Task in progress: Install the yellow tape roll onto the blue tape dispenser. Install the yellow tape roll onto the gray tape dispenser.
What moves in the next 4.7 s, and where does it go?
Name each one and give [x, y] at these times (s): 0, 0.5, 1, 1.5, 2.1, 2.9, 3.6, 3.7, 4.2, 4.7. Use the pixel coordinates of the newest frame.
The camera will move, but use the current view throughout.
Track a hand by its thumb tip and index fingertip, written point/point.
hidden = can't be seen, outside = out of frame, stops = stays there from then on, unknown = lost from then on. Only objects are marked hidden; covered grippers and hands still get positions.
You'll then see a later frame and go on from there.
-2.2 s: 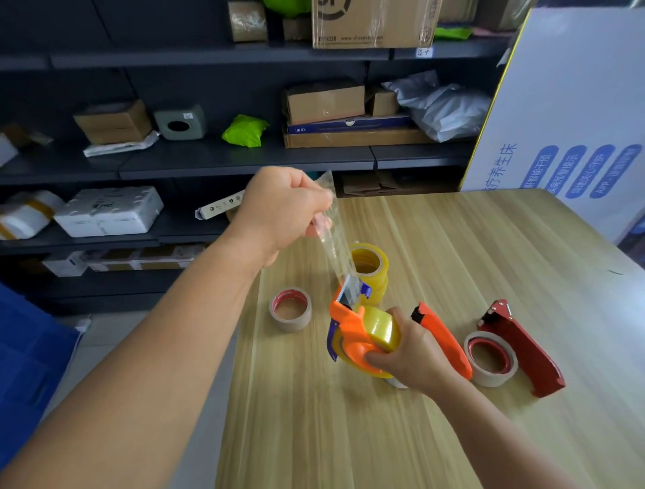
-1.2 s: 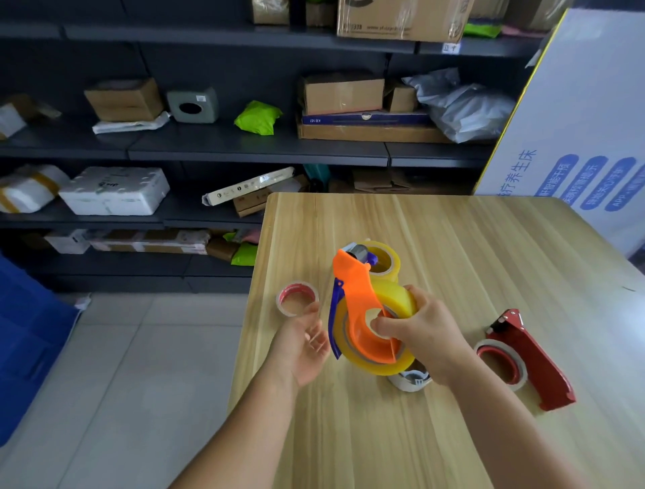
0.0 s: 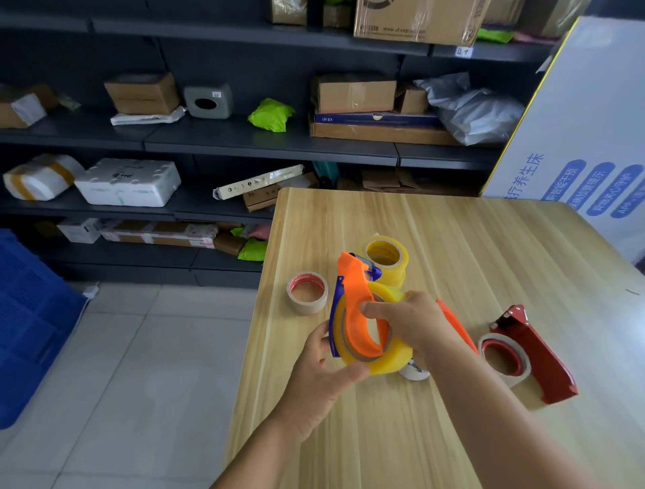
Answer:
blue and orange tape dispenser with yellow roll: [367, 321] [335, 371] [314, 436] [302, 461] [302, 459] [302, 456] [293, 423] stops
thin white tape roll: [414, 370] [414, 370] [414, 370] [414, 370] [414, 370] [414, 370] [414, 370] [414, 370] [427, 351] [418, 351]
left hand: [374, 370]/[352, 321] [343, 428]/[341, 395] outside/[310, 469] outside outside/[297, 447] [299, 482]/[290, 464] [384, 442]/[381, 380] [401, 427]/[395, 368] [436, 364]/[409, 320] [428, 355]/[400, 316]
right hand: [357, 306]/[379, 310] [341, 334]/[353, 350] [317, 422]/[315, 423] [303, 451]/[299, 454] [298, 442]/[296, 448] [304, 437]/[302, 449] [398, 439]/[416, 396] [414, 423]/[428, 382] [439, 361]/[433, 321] [420, 364]/[418, 313]

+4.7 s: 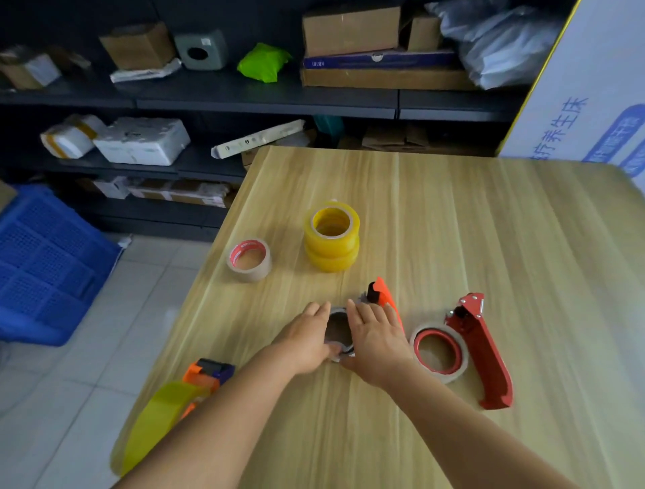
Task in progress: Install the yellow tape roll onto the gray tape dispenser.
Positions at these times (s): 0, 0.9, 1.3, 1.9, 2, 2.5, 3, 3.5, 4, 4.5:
gray and orange tape dispenser: [378, 302] [378, 302] [378, 302] [378, 302] [378, 302] [378, 302] [396, 303] [387, 290] stops
thin white tape roll: [340, 333] [341, 320] [341, 326] [347, 325] [349, 324] [350, 322] [353, 321] [349, 315] [353, 314] [346, 303]
left hand: [343, 340]/[329, 293] [333, 315]/[338, 284] [323, 310]/[334, 301] [354, 345]/[347, 295] [352, 345]/[351, 295] [355, 344]/[349, 292] [355, 353]/[354, 282] [355, 344]/[348, 285] [352, 346]/[358, 282] [350, 327]/[343, 280]
right hand: [332, 347]/[347, 293] [330, 339]/[342, 288] [329, 345]/[344, 286] [337, 344]/[353, 281] [340, 345]/[356, 287] [340, 346]/[360, 279] [340, 351]/[358, 287] [342, 344]/[351, 272] [339, 339]/[362, 297] [340, 332]/[355, 293]

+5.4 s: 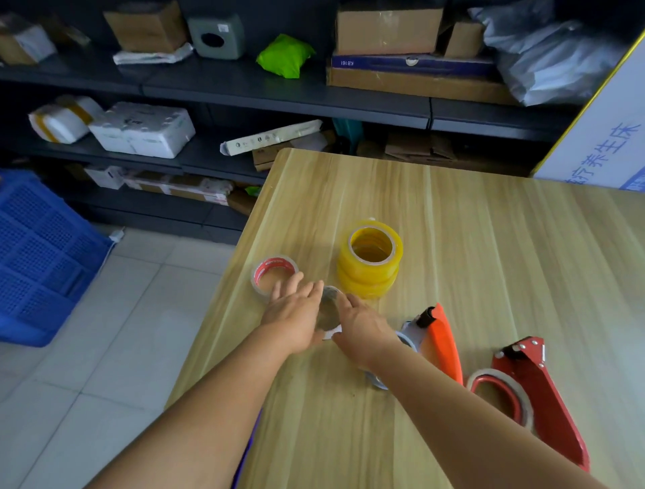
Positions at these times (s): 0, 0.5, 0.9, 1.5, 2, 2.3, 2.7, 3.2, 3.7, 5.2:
thin white tape roll: [329, 312] [319, 300] [312, 292] stops
yellow tape roll: [371, 251] [372, 246] [374, 249] [392, 259] [398, 305] [406, 348] [393, 352] [394, 359] [394, 352] [403, 359]
left hand: [332, 325]/[319, 273] [337, 276]/[326, 237] [349, 256]/[338, 238] [381, 266]/[357, 251] [385, 309]/[370, 276] [387, 349]/[398, 302] [382, 321]/[387, 297] [388, 325]/[382, 327] [387, 318]/[383, 308] [361, 345]/[373, 338]
right hand: [336, 330]/[337, 288] [344, 273]/[350, 248] [363, 264]/[360, 252] [386, 306]/[385, 280] [425, 324]/[411, 298] [440, 339]/[411, 328] [416, 324]/[416, 307] [428, 354]/[413, 315] [423, 337]/[410, 304] [394, 389]/[401, 336]

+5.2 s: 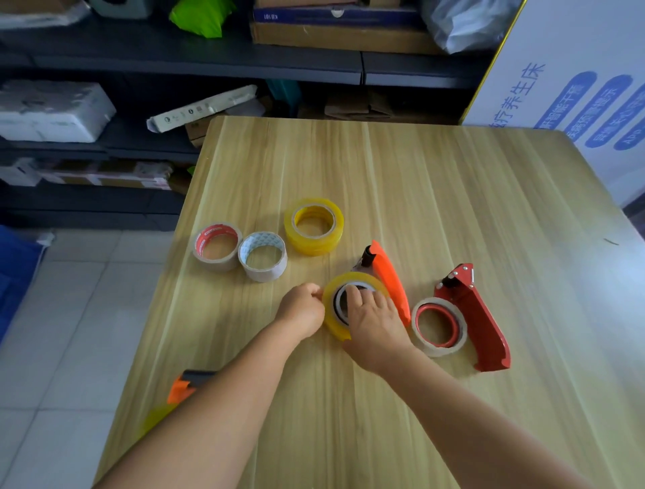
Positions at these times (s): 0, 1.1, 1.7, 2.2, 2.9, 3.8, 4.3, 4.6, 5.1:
gray and orange tape dispenser: [381, 285] [384, 297] [358, 308] [353, 305] [349, 300] [342, 302] [349, 286] [350, 287] [347, 281]
yellow tape roll: [355, 303] [382, 320] [372, 323] [372, 317] [370, 310] [365, 308] [374, 300] [373, 299] [364, 295]
left hand: [314, 296]/[325, 289] [354, 286]/[351, 294] [325, 261]/[326, 268] [328, 247]/[325, 256] [354, 234]/[350, 240] [347, 231]/[341, 237] [324, 228]/[325, 238] [322, 237]/[324, 246] [324, 237]/[331, 246]
right hand: [348, 329]/[349, 282] [376, 326]/[378, 282] [371, 351]/[362, 296] [345, 333]/[357, 269] [347, 322]/[368, 289] [348, 322]/[361, 293] [356, 310]/[371, 279] [359, 315]/[372, 279] [351, 309]/[368, 257]

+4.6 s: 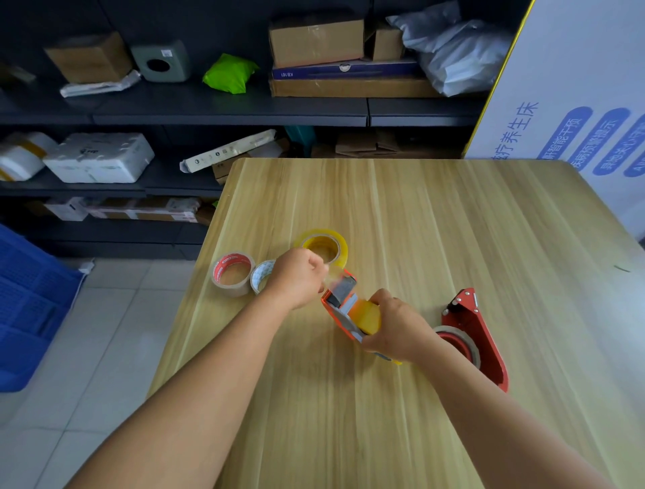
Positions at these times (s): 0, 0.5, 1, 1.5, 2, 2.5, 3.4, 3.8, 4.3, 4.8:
gray and orange tape dispenser: [349, 311] [346, 305] [342, 304] [354, 307] [361, 302] [362, 281] [388, 319] [386, 303] [378, 300] [362, 307]
yellow tape roll: [371, 323] [362, 318] [358, 317] [366, 318] [378, 312] [375, 297] [402, 332] [396, 327] [388, 324] [375, 332]
left hand: [322, 264]/[325, 273] [323, 264]/[330, 272] [344, 257]/[328, 271] [346, 264]/[339, 274] [357, 205]/[351, 217] [383, 194]/[378, 209] [280, 203]/[284, 203] [299, 287]/[299, 280] [330, 320]/[333, 308] [332, 341]/[339, 336]
right hand: [357, 337]/[371, 304] [350, 331]/[366, 282] [348, 328]/[352, 269] [343, 321]/[366, 271] [363, 325]/[383, 301] [339, 300]/[375, 247] [383, 321]/[397, 268] [392, 286]/[397, 230] [382, 276]/[381, 235] [368, 282]/[362, 242]

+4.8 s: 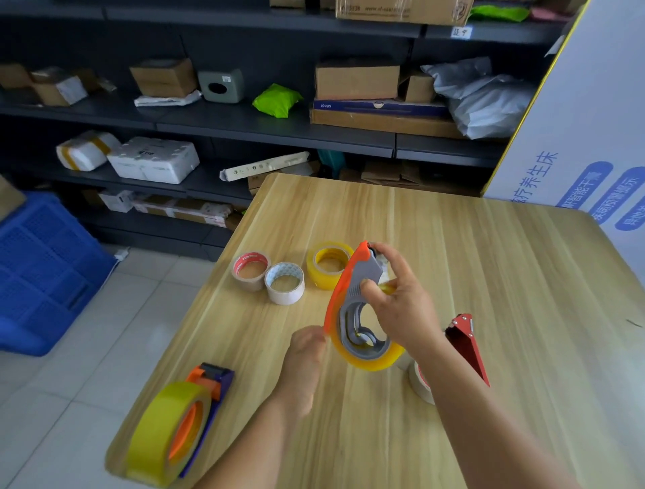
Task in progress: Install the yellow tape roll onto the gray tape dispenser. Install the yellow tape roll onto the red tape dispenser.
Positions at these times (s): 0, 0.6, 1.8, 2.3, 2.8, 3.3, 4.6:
gray and orange tape dispenser: [359, 308] [306, 350] [275, 414] [276, 413] [275, 411] [276, 408] [241, 417]
yellow tape roll: [368, 332] [314, 381] [263, 439] [267, 434] [266, 434] [264, 429] [223, 443]
left hand: [329, 336]/[336, 334] [302, 449]/[296, 390] outside [211, 479]/outside [212, 473]/[221, 434] [231, 466]/[239, 442] [423, 399]/[418, 340]
right hand: [366, 283]/[365, 247] [291, 338]/[297, 299] [234, 426]/[241, 438] [244, 414]/[245, 433] [247, 416]/[256, 425] [233, 456]/[266, 405] [431, 377]/[444, 334]

